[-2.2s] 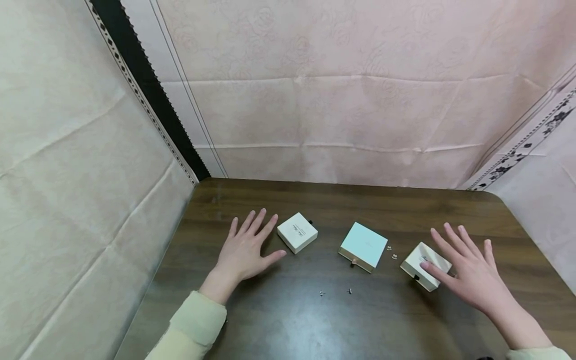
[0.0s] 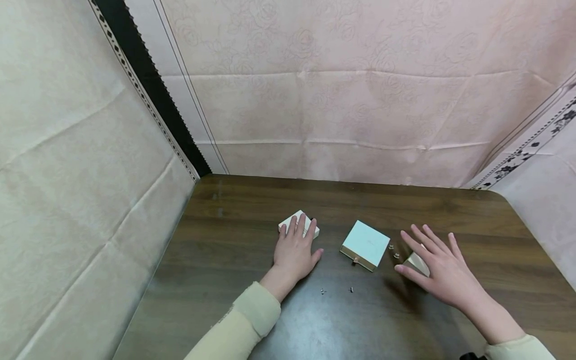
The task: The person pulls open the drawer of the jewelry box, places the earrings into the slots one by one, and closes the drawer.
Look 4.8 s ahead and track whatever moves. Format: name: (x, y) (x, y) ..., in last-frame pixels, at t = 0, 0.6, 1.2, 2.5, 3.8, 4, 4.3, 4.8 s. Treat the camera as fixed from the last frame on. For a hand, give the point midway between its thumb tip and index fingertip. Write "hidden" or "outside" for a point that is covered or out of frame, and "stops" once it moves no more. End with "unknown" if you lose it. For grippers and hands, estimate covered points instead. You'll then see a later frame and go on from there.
white jewelry box with sliding drawer: (299, 228) (299, 228) (295, 230) (290, 229) (287, 226) (286, 226) (286, 226) hidden
left hand: (316, 235) (313, 234) (304, 237) (296, 237) (292, 234) stops
right hand: (397, 250) (396, 249) (391, 251) (350, 239) (312, 219) (309, 220) (306, 222) (303, 226)

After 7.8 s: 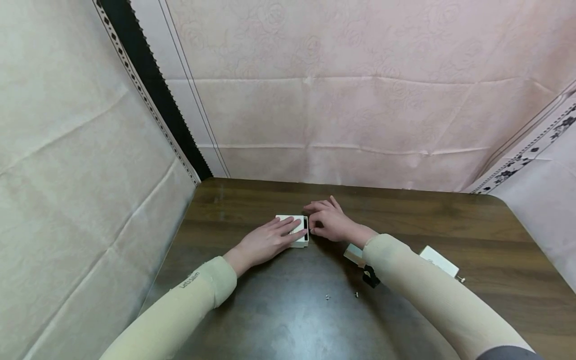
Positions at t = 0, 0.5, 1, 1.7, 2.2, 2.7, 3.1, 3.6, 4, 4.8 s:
right hand: (311, 232) (314, 232) (317, 232) (323, 233) (325, 233) (325, 233) (325, 233) (325, 233) (325, 232) (332, 241)

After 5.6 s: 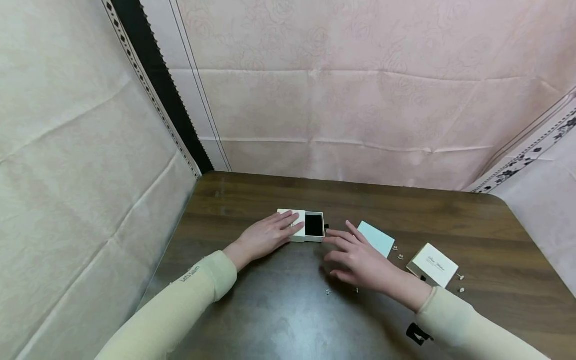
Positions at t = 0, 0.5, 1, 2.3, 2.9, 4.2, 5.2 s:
small stud earring: (328, 292) (328, 292) (328, 292) (324, 291) (326, 282) stops
right hand: (327, 267) (325, 282) (326, 287) (321, 291) (327, 282) stops

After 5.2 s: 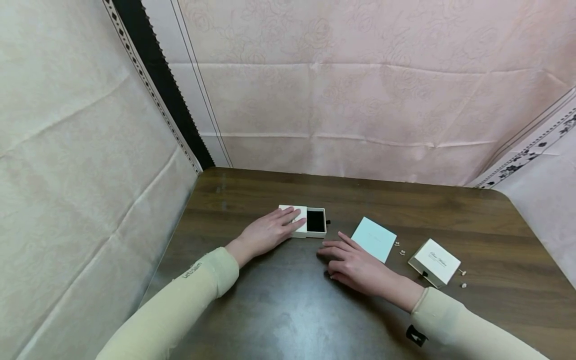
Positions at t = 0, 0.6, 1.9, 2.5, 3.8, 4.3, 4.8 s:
small stud earring: (329, 276) (330, 276) (326, 231) (319, 222) (314, 222) stops
right hand: (330, 276) (331, 275) (326, 232) (320, 222) (316, 221) stops

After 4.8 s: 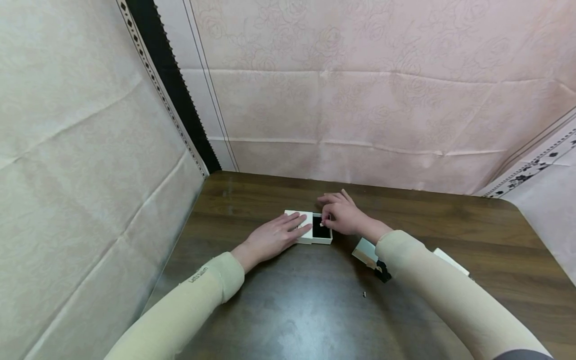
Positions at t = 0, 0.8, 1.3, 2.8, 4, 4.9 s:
right hand: (323, 224) (322, 224) (325, 226) (365, 280) (365, 291) (362, 292)

